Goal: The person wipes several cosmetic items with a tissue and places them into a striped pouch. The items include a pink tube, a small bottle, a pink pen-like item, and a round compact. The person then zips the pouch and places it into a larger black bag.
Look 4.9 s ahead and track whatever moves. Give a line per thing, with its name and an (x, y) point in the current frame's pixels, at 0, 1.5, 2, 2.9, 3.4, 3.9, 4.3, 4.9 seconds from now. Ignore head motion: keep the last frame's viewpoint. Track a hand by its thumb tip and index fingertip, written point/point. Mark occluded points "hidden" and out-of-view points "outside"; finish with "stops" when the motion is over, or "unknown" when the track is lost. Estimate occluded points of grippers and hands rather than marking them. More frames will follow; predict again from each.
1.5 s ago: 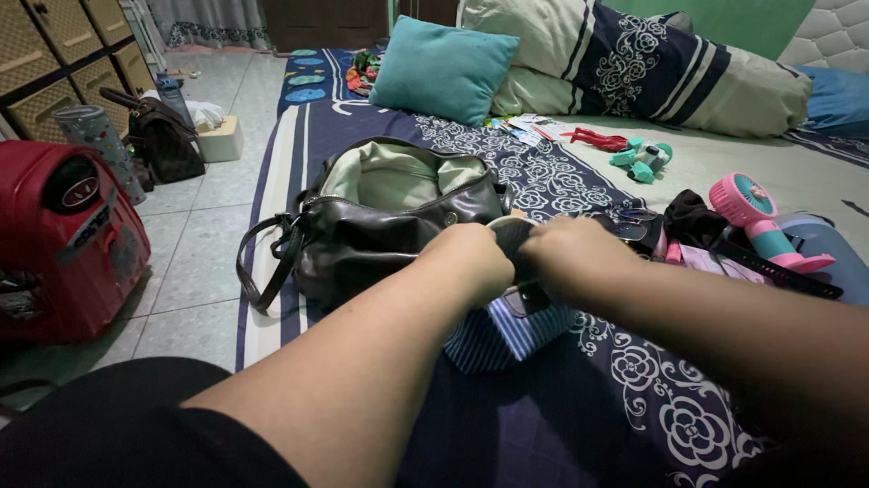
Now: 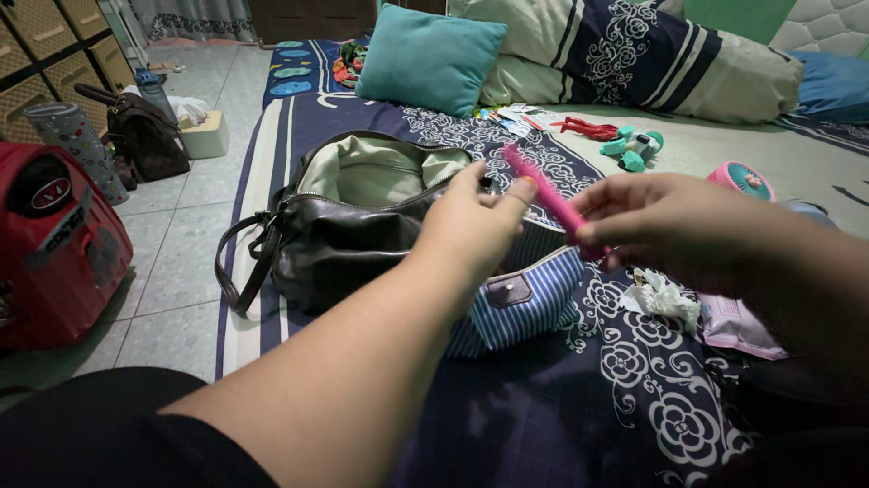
hot pink cosmetic tube: (554, 201) (527, 224) (534, 214) (525, 223) (502, 207) (492, 193) (515, 244) (530, 254)
crumpled white tissue: (661, 297) (545, 218) (549, 193) (538, 199) (528, 232) (531, 233) (544, 196) (551, 200)
left hand: (528, 190)/(483, 170) (531, 242)/(510, 203) (514, 202)/(521, 208) (535, 235)/(520, 198) (538, 215)/(512, 190) (508, 189)/(516, 195) (534, 234)/(538, 227) (539, 232)/(549, 226)
right hand: (580, 231)/(564, 222) (557, 224)/(538, 210) (557, 216)/(554, 193) (547, 220)/(540, 199) (544, 223)/(531, 203) (532, 230)/(510, 226) (564, 211)/(547, 183) (570, 210)/(557, 191)

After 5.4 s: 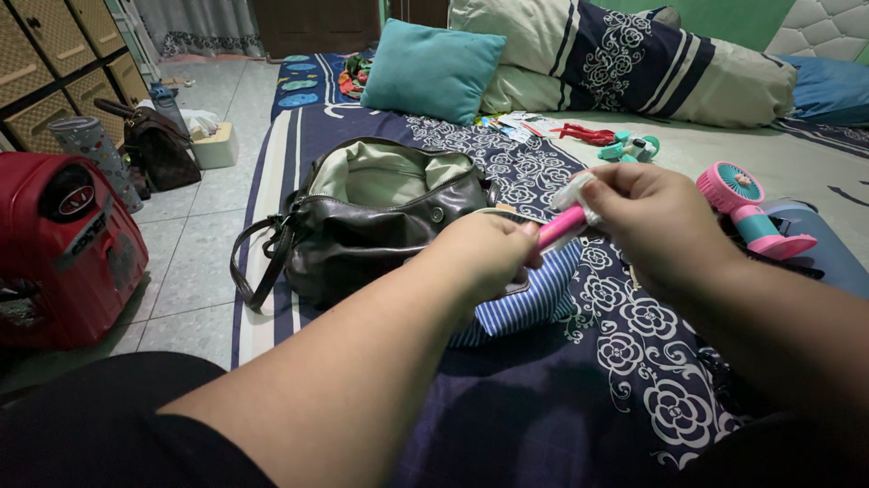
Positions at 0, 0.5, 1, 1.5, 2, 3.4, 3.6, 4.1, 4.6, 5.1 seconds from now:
hot pink cosmetic tube: (549, 235) (553, 232) (547, 230) (513, 219) (515, 221) (518, 211) (494, 204) (527, 219) (518, 211) (510, 206)
crumpled white tissue: (576, 198) (595, 199) (547, 234) (537, 246) (568, 212) (551, 216) (521, 225) (541, 255) (544, 253) (537, 190)
left hand: (537, 228)/(539, 271) (529, 228)/(544, 265) (518, 202)/(489, 200) (489, 183)/(511, 198) (495, 178)/(504, 198) (505, 191)/(518, 202) (510, 197)/(518, 204) (518, 193)/(526, 201) (500, 189)/(508, 181) (494, 175)/(493, 197)
right hand: (582, 185)/(566, 191) (612, 183)/(594, 188) (545, 199)/(524, 233) (535, 219)/(520, 252) (561, 194)/(538, 200) (542, 211)/(523, 232) (532, 206)/(515, 224) (519, 237)/(514, 263) (536, 210)/(549, 258) (552, 189)/(551, 166)

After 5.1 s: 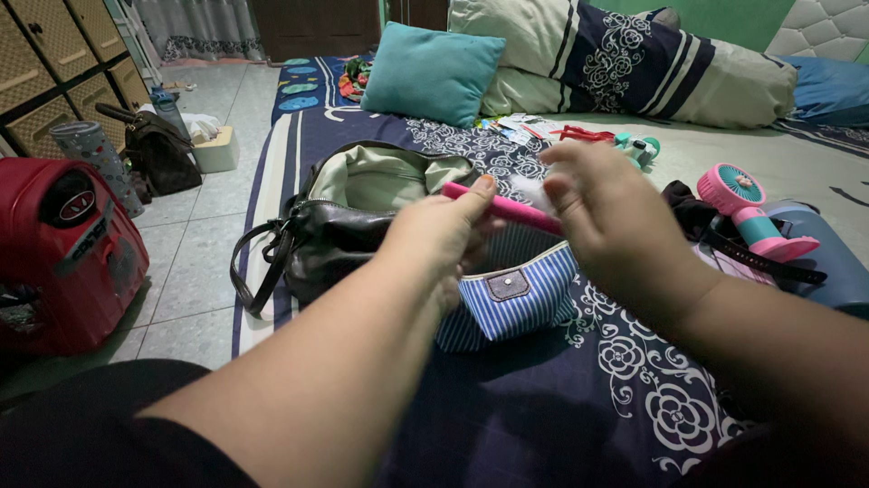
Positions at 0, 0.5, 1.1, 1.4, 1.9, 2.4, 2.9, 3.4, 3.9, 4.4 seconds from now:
hot pink cosmetic tube: (508, 209) (519, 213) (530, 213) (535, 230) (499, 216) (528, 220) (519, 220) (522, 231) (555, 259) (560, 259)
crumpled white tissue: (534, 192) (539, 249) (540, 242) (539, 237) (610, 205) (598, 192) (585, 176) (569, 156) hidden hidden
left hand: (491, 177)/(490, 200) (513, 193)/(516, 202) (524, 199)/(530, 192) (521, 205)/(531, 204) (470, 187)/(473, 191) (508, 194)/(511, 202) (502, 186)/(504, 200) (529, 222)/(541, 224) (555, 247)/(566, 260) (565, 258)/(567, 269)
right hand: (548, 191)/(547, 169) (527, 236)/(521, 262) (548, 211)/(541, 253) (538, 203)/(538, 257) (595, 185)/(575, 189) (517, 265)/(547, 271) (509, 262)/(539, 266) (562, 175)/(555, 180) (599, 167)/(587, 218) (573, 182)/(579, 235)

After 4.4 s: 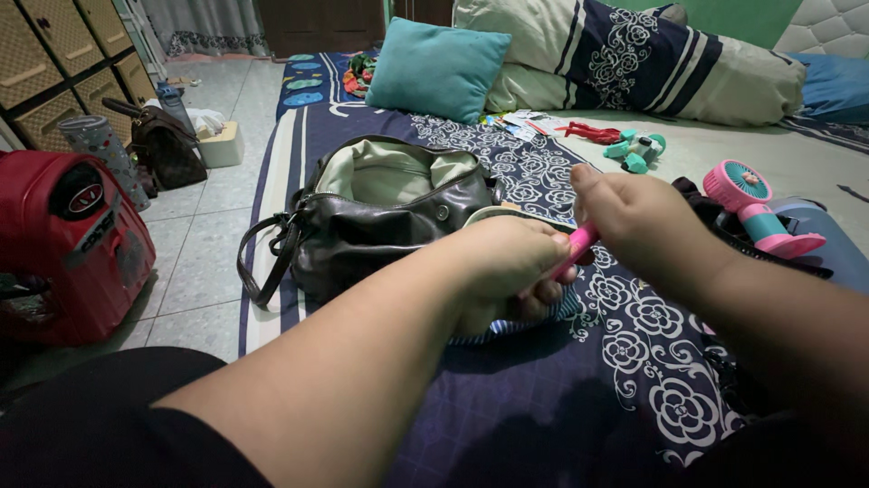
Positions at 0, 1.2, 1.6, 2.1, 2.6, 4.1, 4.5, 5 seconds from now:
hot pink cosmetic tube: (566, 253) (562, 172) (570, 224) (583, 220) hidden hidden hidden hidden
pale pink cosmetic tube: hidden hidden hidden hidden hidden hidden (667, 218) (513, 190)
blue and white striped pouch: (519, 289) (519, 289) (500, 283) (512, 284) (507, 291) (510, 276) (519, 279) (520, 290)
left hand: (571, 252)/(574, 263) (496, 206)/(481, 193) (490, 257)/(483, 252) (490, 297)/(470, 259) (494, 294)/(482, 246) (491, 240)/(489, 220) (503, 237)/(511, 220) (514, 165)/(535, 215)
right hand: (580, 176)/(585, 230) (592, 149)/(589, 137) (562, 220)/(561, 206) (584, 215)/(583, 196) (525, 299)/(491, 272) (642, 246)/(637, 242) (686, 195)/(704, 186) (567, 205)/(552, 229)

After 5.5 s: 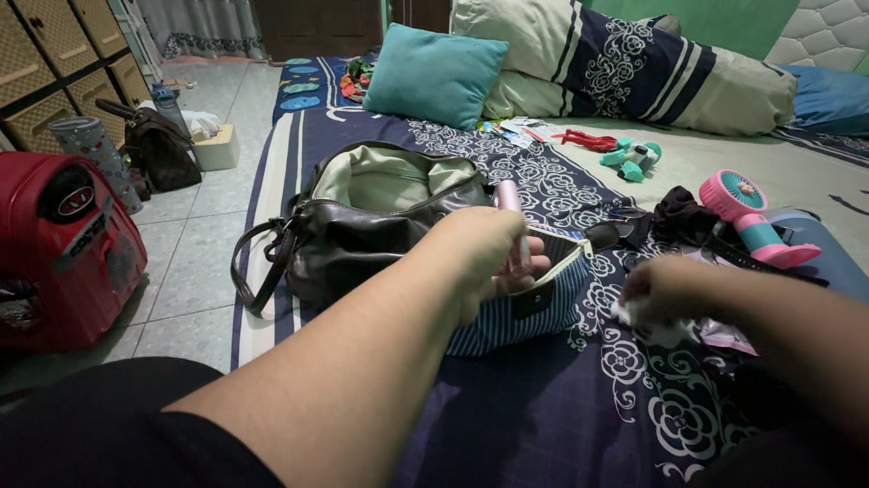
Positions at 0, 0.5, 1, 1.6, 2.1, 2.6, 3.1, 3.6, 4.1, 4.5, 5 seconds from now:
crumpled white tissue: (654, 320) (551, 212) (554, 195) (529, 217) (541, 204) (547, 198) (540, 217) (576, 206) (565, 197) (546, 225) (578, 217)
pale pink cosmetic tube: (513, 228) (552, 241) (557, 242) (535, 214) (548, 242) (550, 242) (541, 235) (555, 240) (547, 228) (530, 216) (535, 223)
left hand: (523, 231)/(524, 226) (561, 236)/(565, 242) (564, 247)/(570, 249) (537, 241)/(544, 229) (549, 254)/(558, 226) (563, 255)/(565, 243) (547, 251)/(559, 228) (556, 258)/(587, 221) (549, 240)/(562, 214) (533, 230)/(544, 207) (546, 242)/(550, 214)
right hand: (629, 311)/(619, 300) (559, 208)/(547, 194) (571, 204)/(558, 191) (551, 226)/(536, 209) (562, 214)/(549, 200) (563, 210)/(554, 192) (556, 228)/(546, 212) (582, 199)/(561, 190) (561, 209)/(548, 193) (550, 218)/(543, 204) (600, 184)/(581, 196)

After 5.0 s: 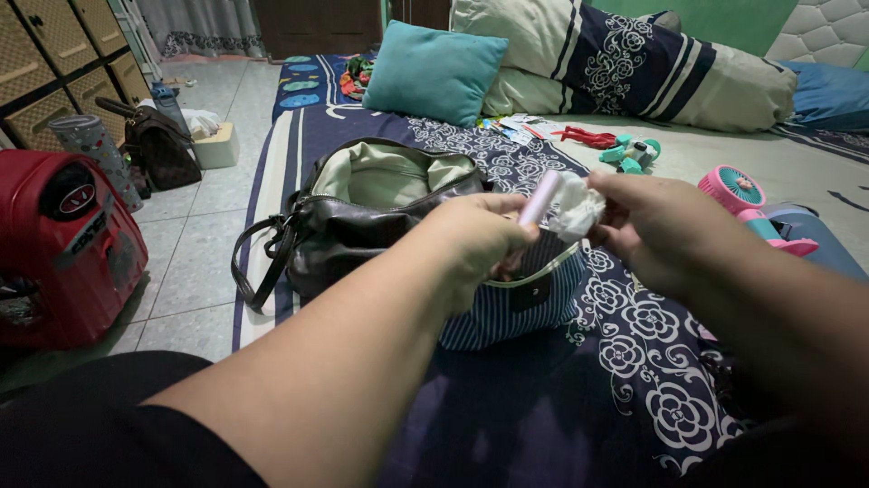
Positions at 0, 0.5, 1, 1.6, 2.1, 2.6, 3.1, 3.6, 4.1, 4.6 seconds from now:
crumpled white tissue: (574, 207) (586, 227) (523, 208) (549, 236) (541, 235) (558, 222) (509, 217) (496, 259) (502, 271) (521, 225)
pale pink cosmetic tube: (531, 214) (537, 212) (529, 211) (519, 209) (528, 252) (523, 250) (502, 263) (481, 223) (474, 227) (529, 255)
left hand: (542, 233)/(546, 205) (539, 238)/(524, 218) (546, 234)/(513, 218) (520, 194)/(490, 174) (521, 196)/(534, 194) (535, 203)/(550, 194) (491, 214)/(510, 203) (460, 193)/(467, 189) (457, 194)/(488, 190) (508, 183)/(508, 179)
right hand: (596, 174)/(577, 187) (595, 189)/(586, 200) (539, 217)/(524, 196) (547, 212)/(531, 199) (538, 211)/(529, 197) (555, 198)/(542, 191) (511, 252)/(494, 229) (500, 260)/(486, 246) (508, 249)/(497, 244) (534, 213)/(517, 217)

